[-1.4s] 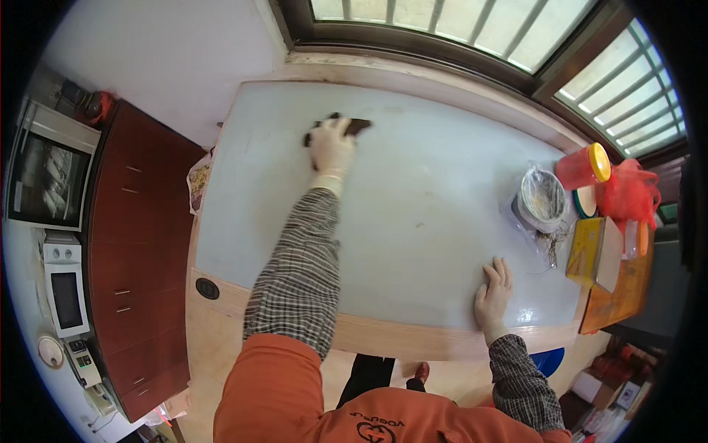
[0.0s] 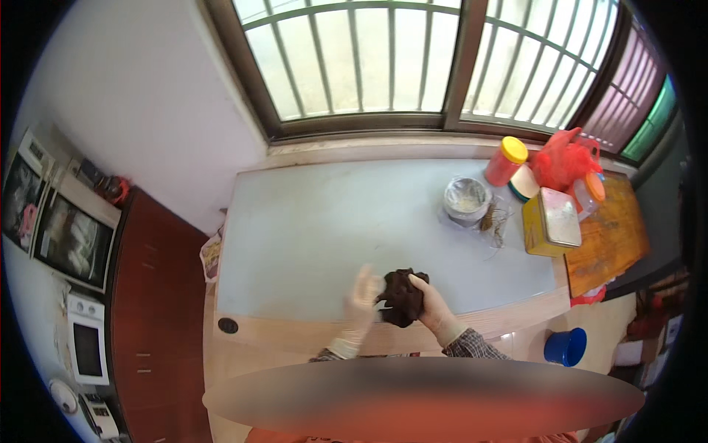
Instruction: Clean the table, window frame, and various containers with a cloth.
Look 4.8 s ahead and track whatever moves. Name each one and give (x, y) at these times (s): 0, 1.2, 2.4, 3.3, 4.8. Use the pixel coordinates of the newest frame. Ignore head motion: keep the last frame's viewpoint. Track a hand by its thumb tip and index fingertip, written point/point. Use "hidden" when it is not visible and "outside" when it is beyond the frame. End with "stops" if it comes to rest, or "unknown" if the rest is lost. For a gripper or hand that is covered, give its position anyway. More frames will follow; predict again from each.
dark brown cloth: (402, 297) (436, 27) outside outside outside
left hand: (374, 280)/(371, 269) (311, 274)/(294, 260) (317, 269)/(298, 255) (316, 273)/(298, 260) (318, 266)/(301, 252)
right hand: (412, 276)/(401, 276) (443, 40)/(436, 24) outside outside outside

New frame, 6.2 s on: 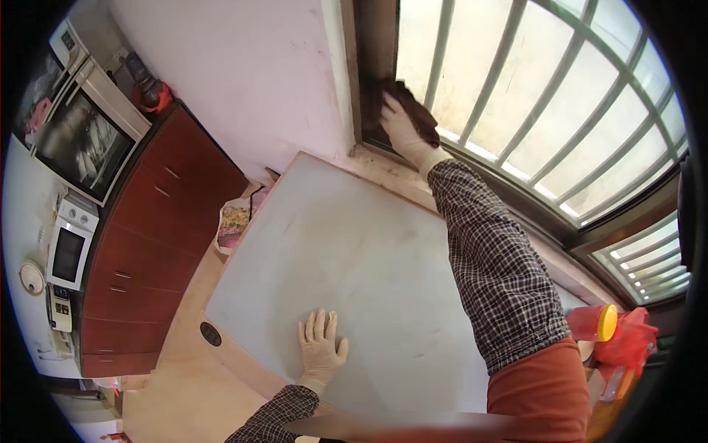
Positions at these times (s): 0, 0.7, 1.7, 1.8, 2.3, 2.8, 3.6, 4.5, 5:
dark brown cloth: (409, 111) (406, 143) (538, 229) (508, 208) (373, 161) (534, 248) outside outside outside
left hand: (343, 340)/(332, 316) (332, 344)/(320, 318) (332, 339)/(321, 314) (330, 339)/(320, 314) (332, 340)/(322, 315) (331, 337)/(323, 313) (348, 332)/(337, 314) outside unknown
right hand: (372, 128)/(366, 110) (390, 133)/(388, 127) (538, 228)/(537, 225) (507, 209)/(505, 199) (380, 178)/(374, 165) (541, 253)/(537, 244) outside unknown

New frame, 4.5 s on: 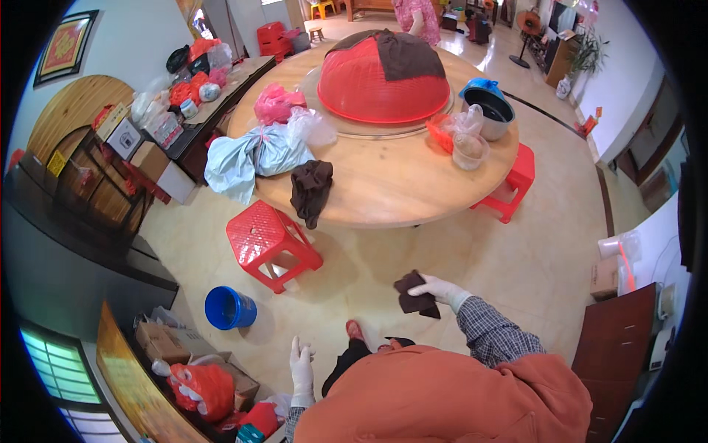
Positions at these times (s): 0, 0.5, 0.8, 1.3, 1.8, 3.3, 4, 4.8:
dark brown cloth: (415, 295) (488, 285) (500, 270) (508, 223) (507, 203) (246, 425) outside outside
clear plastic bowl with a tan squash: (470, 151) (470, 151) (470, 151) (470, 145) (470, 158) outside outside outside
left hand: (305, 349)/(297, 337) (343, 244)/(345, 237) (400, 211)/(397, 203) (462, 164)/(453, 164) (458, 181)/(453, 178) outside outside outside
right hand: (410, 293)/(404, 281) (491, 275)/(488, 278) (518, 258)/(508, 256) (519, 209)/(509, 211) (518, 189)/(505, 192) (239, 429)/(235, 428) outside outside

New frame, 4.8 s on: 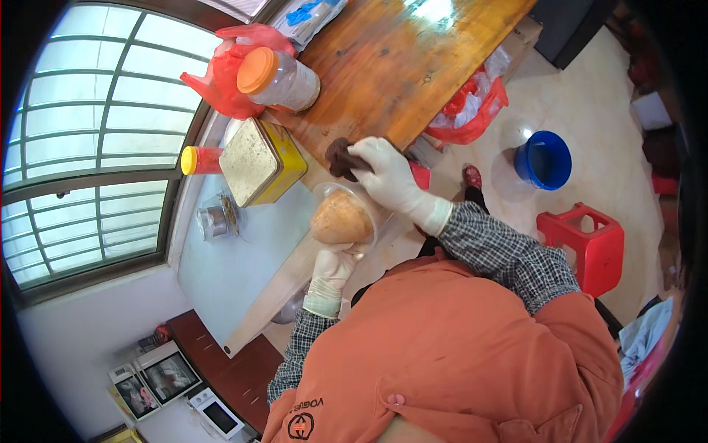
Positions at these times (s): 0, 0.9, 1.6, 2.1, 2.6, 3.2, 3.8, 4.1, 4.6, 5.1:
dark brown cloth: (344, 158) (377, 86) (371, 87) (409, 97) (383, 78) (412, 95) (432, 151) (437, 71) (354, 79) (372, 74)
clear plastic bowl with a tan squash: (343, 218) (406, 128) (396, 106) (377, 93) (379, 92) (383, 90) (379, 85) (373, 77) (370, 87) (379, 93)
left hand: (352, 241)/(350, 218) (390, 155)/(393, 146) (378, 138)/(378, 124) (401, 107)/(352, 102) (407, 112)/(358, 104) (407, 109)/(363, 100) (403, 104)/(360, 95) (383, 108)/(360, 69) (363, 89)/(333, 110) (357, 92)/(357, 99)
right hand: (358, 170)/(355, 153) (386, 82)/(375, 87) (384, 90)/(374, 89) (409, 97)/(403, 84) (386, 82)/(376, 81) (412, 93)/(401, 82) (427, 124)/(427, 131) (434, 50)/(423, 59) (364, 74)/(357, 74) (377, 72)/(372, 72)

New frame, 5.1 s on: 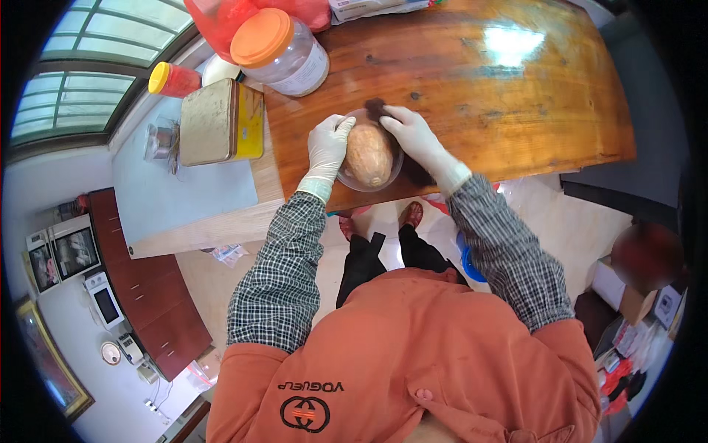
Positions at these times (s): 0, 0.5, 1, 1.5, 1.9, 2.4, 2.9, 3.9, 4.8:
dark brown cloth: (382, 113) (402, 138) (392, 128) (375, 123) (419, 161) (387, 115) (411, 140) (421, 138) (442, 207)
clear plastic bowl with a tan squash: (368, 153) (371, 153) (368, 159) (384, 166) (383, 165) (373, 152) (371, 143) (361, 130) (366, 140)
left hand: (353, 119)/(350, 122) (346, 119)/(348, 123) (344, 125)/(348, 122) (359, 126)/(360, 126) (354, 129)/(359, 131) (354, 122)/(354, 117) (341, 122)/(346, 121) (344, 150)/(329, 120) (344, 161)/(342, 146)
right hand: (387, 118)/(384, 108) (399, 155)/(406, 144) (398, 138)/(398, 128) (374, 131)/(384, 126) (413, 157)/(416, 156) (378, 119)/(378, 116) (403, 135)/(405, 132) (426, 112)/(416, 119) (446, 183)/(437, 180)

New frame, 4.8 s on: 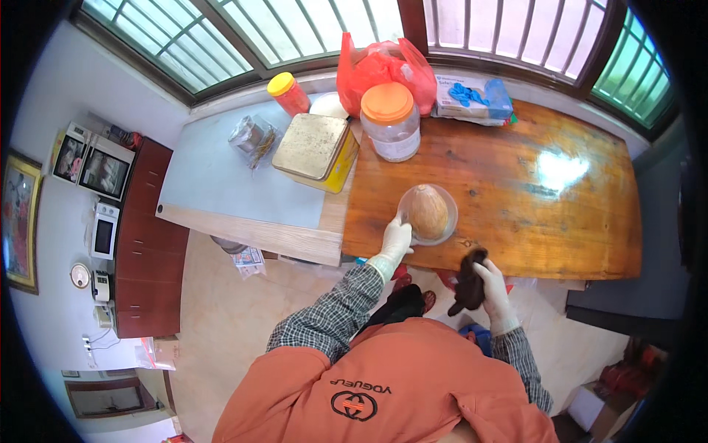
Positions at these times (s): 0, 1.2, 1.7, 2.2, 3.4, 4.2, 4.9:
dark brown cloth: (468, 282) (509, 328) (511, 328) (442, 139) (459, 220) (462, 242) (497, 230)
clear plastic bowl with a tan squash: (427, 214) (313, 84) (321, 86) (401, 123) (489, 175) (458, 197) (410, 153)
left hand: (406, 223)/(407, 212) (298, 97)/(303, 95) (306, 93)/(313, 87) (374, 107)/(389, 104) (470, 155)/(479, 153) (454, 169)/(462, 166) (384, 128)/(395, 120)
right hand: (478, 264)/(471, 260) (526, 317)/(519, 310) (532, 317)/(524, 307) (472, 128)/(449, 115) (502, 200)/(483, 180) (489, 211)/(474, 202) (522, 219)/(510, 203)

